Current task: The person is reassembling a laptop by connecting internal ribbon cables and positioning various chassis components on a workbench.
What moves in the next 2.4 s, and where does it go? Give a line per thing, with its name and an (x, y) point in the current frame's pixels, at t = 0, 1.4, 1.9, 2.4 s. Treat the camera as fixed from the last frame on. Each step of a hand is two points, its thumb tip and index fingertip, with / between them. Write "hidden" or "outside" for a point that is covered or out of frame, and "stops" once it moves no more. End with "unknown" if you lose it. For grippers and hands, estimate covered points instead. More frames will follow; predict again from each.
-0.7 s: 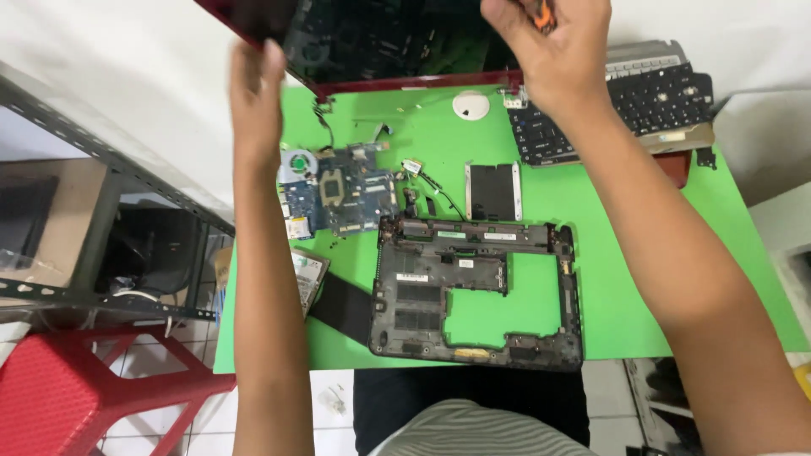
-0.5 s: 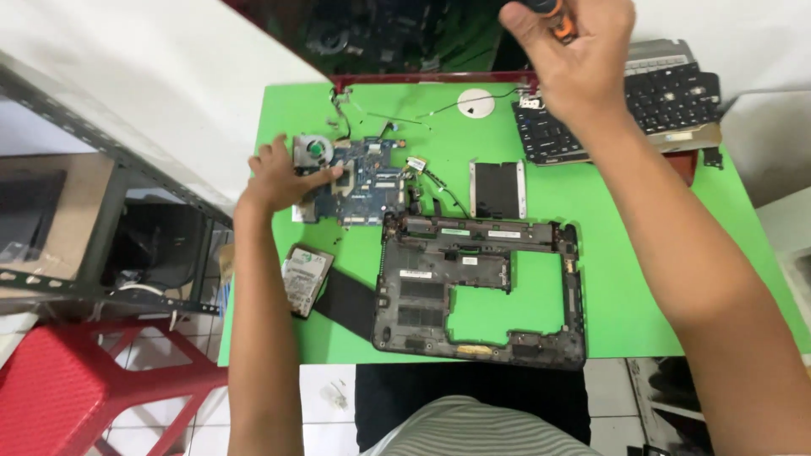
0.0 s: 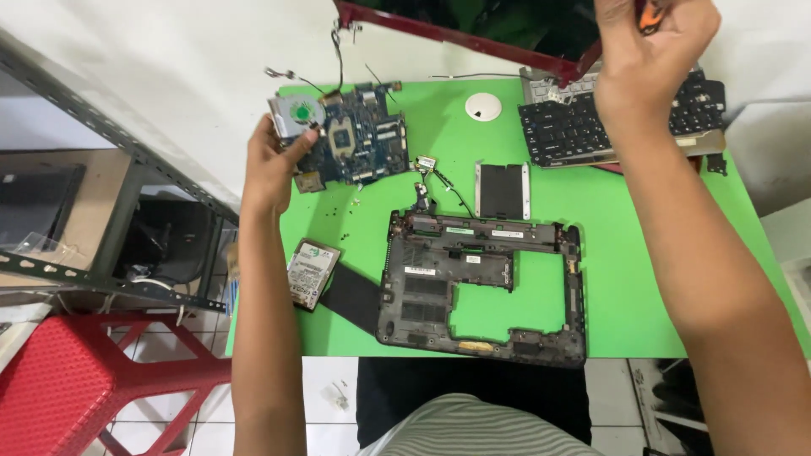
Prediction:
red laptop screen assembly: (482, 25) hidden hidden (553, 72)
blue motherboard with fan: (345, 136) (415, 105) (468, 137) (453, 141)
left hand: (315, 133)/(299, 113) (367, 101)/(367, 82) (419, 122)/(419, 101) (407, 130)/(402, 106)

